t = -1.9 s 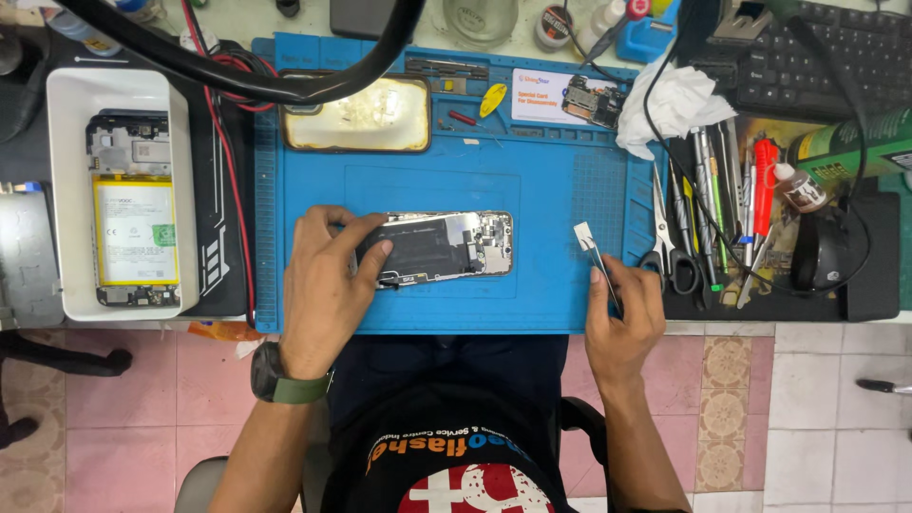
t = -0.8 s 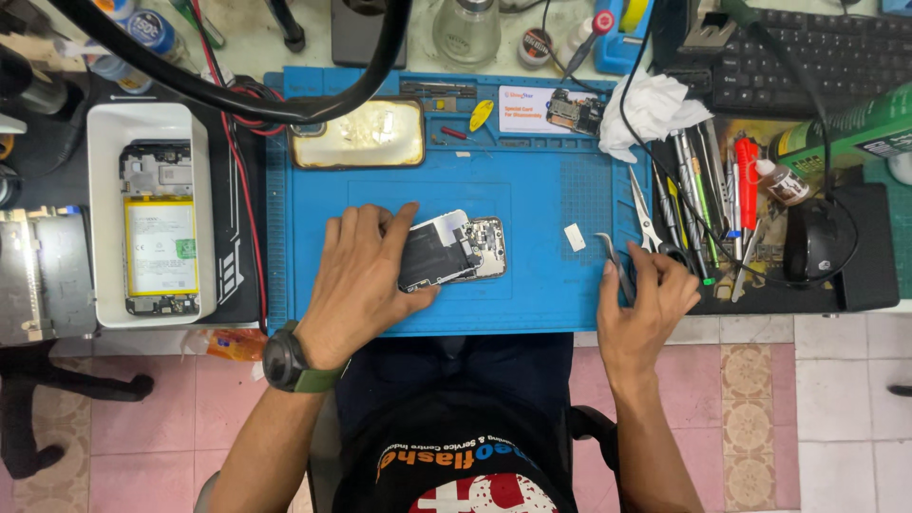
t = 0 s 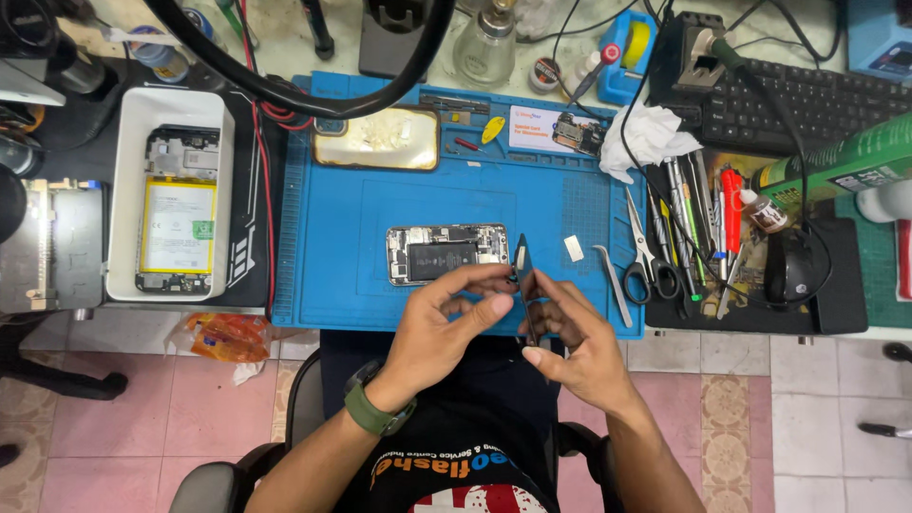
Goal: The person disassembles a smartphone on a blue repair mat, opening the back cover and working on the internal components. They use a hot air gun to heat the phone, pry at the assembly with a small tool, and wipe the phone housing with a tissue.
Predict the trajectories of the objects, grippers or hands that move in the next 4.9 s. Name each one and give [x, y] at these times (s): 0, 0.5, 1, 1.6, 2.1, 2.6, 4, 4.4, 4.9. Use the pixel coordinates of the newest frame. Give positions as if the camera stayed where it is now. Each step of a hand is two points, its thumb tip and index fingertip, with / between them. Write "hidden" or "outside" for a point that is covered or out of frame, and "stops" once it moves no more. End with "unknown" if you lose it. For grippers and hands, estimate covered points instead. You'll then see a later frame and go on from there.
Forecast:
phone screen panel: [524, 282] [557, 315] [557, 305] [565, 317] [565, 355] [538, 313] [518, 312] stops
left hand: [507, 305]/[512, 271] [518, 298]/[525, 290] [510, 302]/[505, 293] [516, 313]/[517, 299] [525, 324]/[527, 313] [511, 267]/[508, 264] [499, 273]/[495, 265] [480, 294]/[496, 275] [492, 303]/[496, 281]
right hand: [525, 355]/[535, 276] [552, 363]/[565, 291] [554, 346]/[583, 291] [565, 356]/[580, 305] [585, 355]/[555, 365] [541, 344]/[569, 288] [486, 320]/[510, 278] [478, 334]/[511, 280] [482, 339]/[513, 286]

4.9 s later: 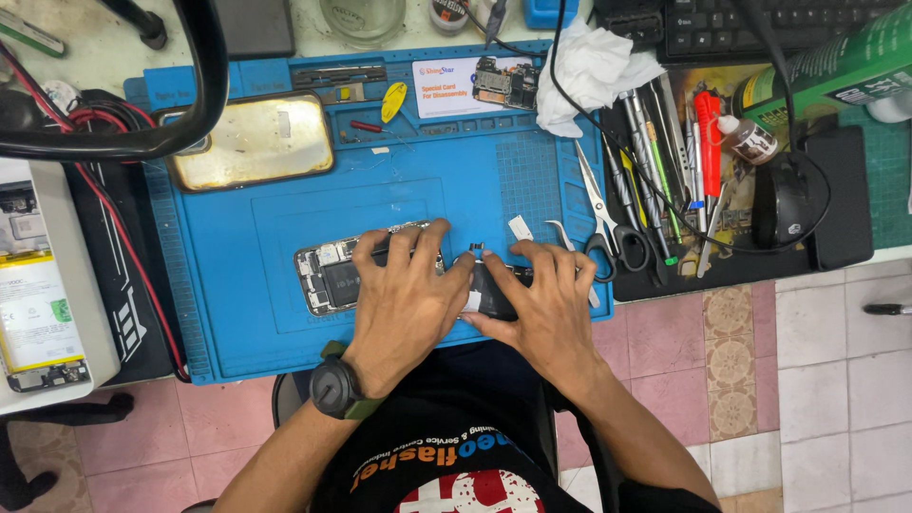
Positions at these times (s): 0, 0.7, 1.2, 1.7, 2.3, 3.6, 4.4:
phone screen panel: [496, 291] [512, 294] [516, 290] [511, 285] [512, 280] [499, 276] [462, 272]
open phone body with black battery: [349, 272] [349, 272] [349, 272] [349, 272] [349, 272] [349, 272] [284, 253]
left hand: [466, 283]/[466, 258] [471, 282]/[470, 251] [478, 287]/[473, 243] [479, 336]/[477, 242] [485, 322]/[465, 245] [489, 333]/[467, 236] [321, 279]/[238, 210]
right hand: [465, 320]/[488, 257] [493, 289]/[516, 244] [534, 246]/[537, 233] [516, 332]/[545, 250] [533, 321]/[531, 241] [479, 312]/[485, 241] [449, 318]/[438, 238]

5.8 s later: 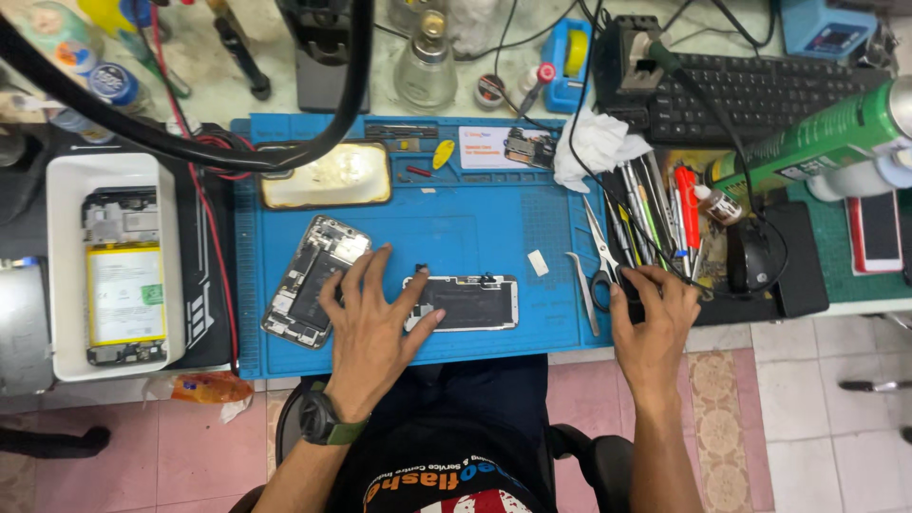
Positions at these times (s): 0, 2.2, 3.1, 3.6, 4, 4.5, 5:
phone screen panel: [462, 304] [431, 321] [426, 298] stops
left hand: [441, 316]/[421, 273] [451, 324]/[423, 272] [429, 315]/[419, 282] [418, 295]/[407, 288] [415, 296]/[406, 291] [418, 319]/[413, 304] [413, 312]/[409, 301]
right hand: [614, 290]/[625, 272] [465, 28]/[479, 32] [432, 287]/[445, 291] [435, 300]/[439, 290] [433, 313]/[433, 291] [435, 319]/[427, 295] [432, 321]/[434, 295]

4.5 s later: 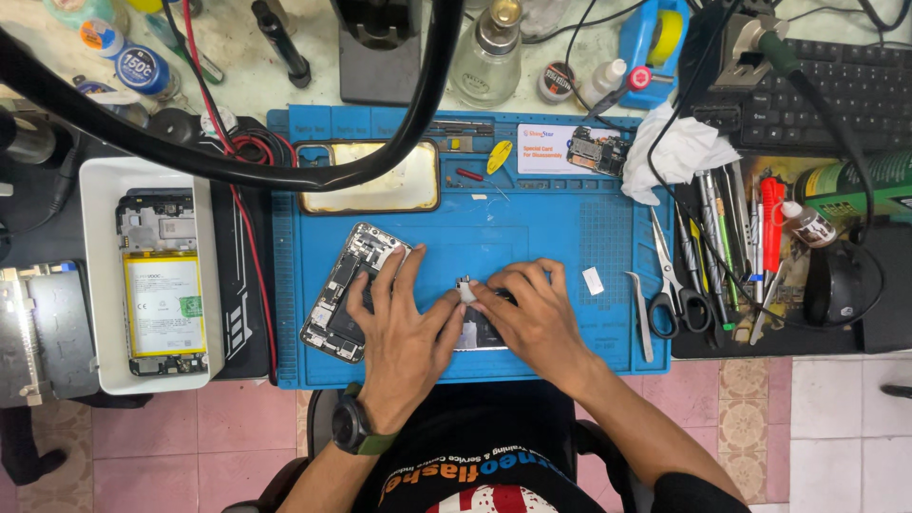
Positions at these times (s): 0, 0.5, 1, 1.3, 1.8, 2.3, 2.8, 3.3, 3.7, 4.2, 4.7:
left hand: [461, 311]/[456, 294] [457, 303]/[452, 291] [456, 298]/[451, 283] [454, 296]/[455, 282] [451, 300]/[454, 285] [435, 306]/[454, 285] [457, 309]/[456, 293] stops
right hand: [479, 310]/[472, 285] [475, 313]/[479, 285] [475, 310]/[481, 289] [480, 306]/[483, 294] [471, 315]/[473, 291] [475, 311]/[473, 296] [475, 309]/[469, 285] [471, 312]/[469, 292] [471, 309]/[470, 289] [510, 312]/[510, 295] [499, 317]/[494, 294]

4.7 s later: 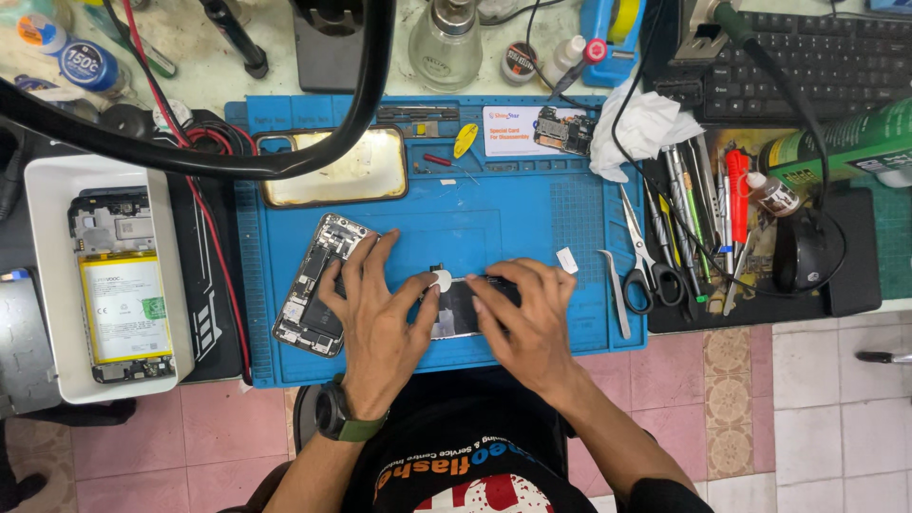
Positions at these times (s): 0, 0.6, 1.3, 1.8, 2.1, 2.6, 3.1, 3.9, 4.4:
thin rounded pry pick: [442, 281] [437, 278] [574, 250] hidden hidden hidden [562, 252] stops
left hand: [434, 295]/[432, 283] [424, 297]/[421, 285] [420, 293]/[407, 294] [335, 289]/[329, 270] [349, 317]/[337, 297] [320, 342]/[312, 327] [331, 342]/[327, 332] [294, 341]/[290, 336] [215, 368]/[221, 374]
right hand: [478, 305]/[471, 281] [454, 300]/[445, 283] [583, 254]/[594, 256] [482, 236]/[489, 234] outside outside outside [561, 230]/[571, 237] [541, 227]/[546, 228]

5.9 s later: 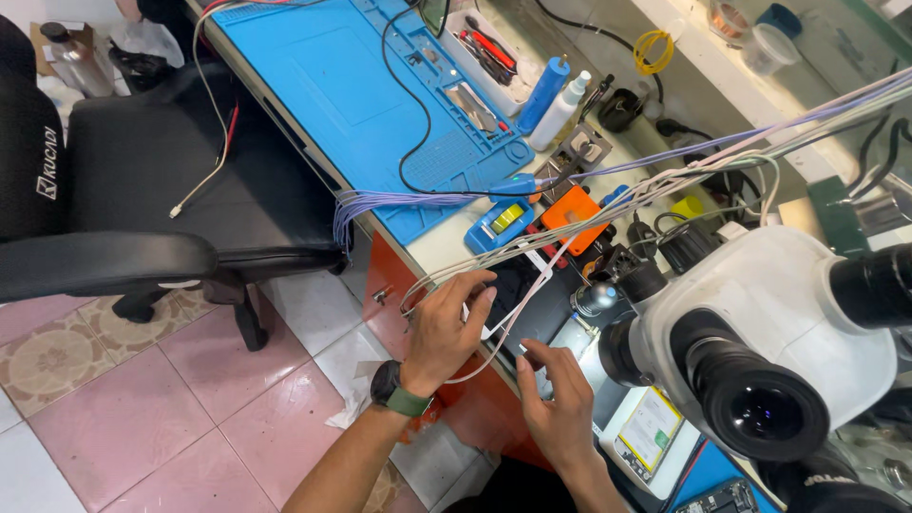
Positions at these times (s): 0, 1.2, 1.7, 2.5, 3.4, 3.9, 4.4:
small strip of tape: [523, 348] [527, 351] [556, 400] [614, 495] outside outside outside
left hand: [491, 291]/[489, 272] [575, 221]/[580, 219] [484, 214]/[486, 205] [600, 478]/[600, 468] [537, 206]/[538, 198] unknown
right hand: [522, 362]/[526, 342] [522, 390]/[527, 364] [558, 463]/[566, 436] [621, 508]/[630, 507] outside outside outside

